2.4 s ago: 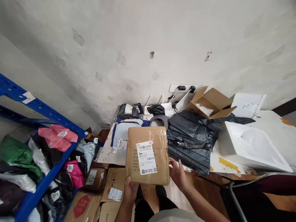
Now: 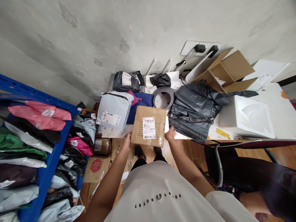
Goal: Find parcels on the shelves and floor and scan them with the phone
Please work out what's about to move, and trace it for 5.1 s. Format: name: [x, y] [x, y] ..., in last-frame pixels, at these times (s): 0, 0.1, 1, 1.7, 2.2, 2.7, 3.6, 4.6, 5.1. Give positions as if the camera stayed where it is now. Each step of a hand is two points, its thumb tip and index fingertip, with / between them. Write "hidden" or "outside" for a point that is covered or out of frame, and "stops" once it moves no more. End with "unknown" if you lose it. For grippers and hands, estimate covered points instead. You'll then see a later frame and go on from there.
smartphone: hidden hidden [181, 140] [195, 148] [191, 155] [169, 163] [173, 162] [173, 159] [171, 161]
light blue plastic mailer parcel: [114, 111] [114, 111] [113, 112] [114, 109] [118, 122] stops
left hand: [131, 131]/[132, 132] [132, 133]/[135, 134] [122, 127]/[123, 130] [123, 123]/[123, 124] [122, 141]/[119, 144] [154, 157]/[163, 151] [166, 153]/[167, 152] [168, 153]/[169, 148] [163, 145]/[164, 151]
right hand: [164, 130]/[171, 126] [165, 129]/[169, 126] [177, 148]/[178, 140] [189, 166]/[192, 144] [189, 175]/[189, 148] [171, 191]/[169, 152] [175, 181]/[174, 155] [174, 177]/[175, 152] [174, 182]/[172, 153]

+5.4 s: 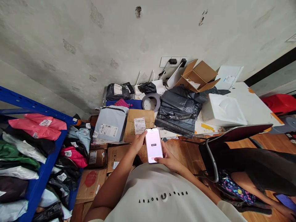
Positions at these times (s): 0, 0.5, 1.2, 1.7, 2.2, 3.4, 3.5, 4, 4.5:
smartphone: [154, 146] [154, 145] [153, 145] [152, 145] [153, 146] [150, 152] [148, 152] [134, 152] [126, 151]
right hand: [155, 159]/[154, 139] [154, 160]/[155, 138] [153, 160]/[155, 137] [152, 161]/[154, 139] [153, 161]/[154, 140] [162, 144]/[147, 147] [160, 143]/[145, 148] [143, 142]/[130, 148] [133, 140]/[121, 148]

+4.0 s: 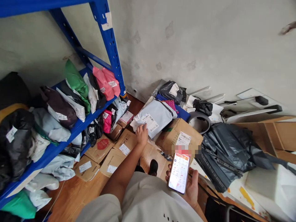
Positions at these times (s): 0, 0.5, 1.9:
smartphone: [179, 171] [171, 163] [223, 180]
left hand: [147, 130]/[146, 124] [146, 130]/[146, 124] [180, 148]/[186, 144]
right hand: [196, 170]/[176, 164] [186, 160]/[166, 156] [250, 198]/[221, 170]

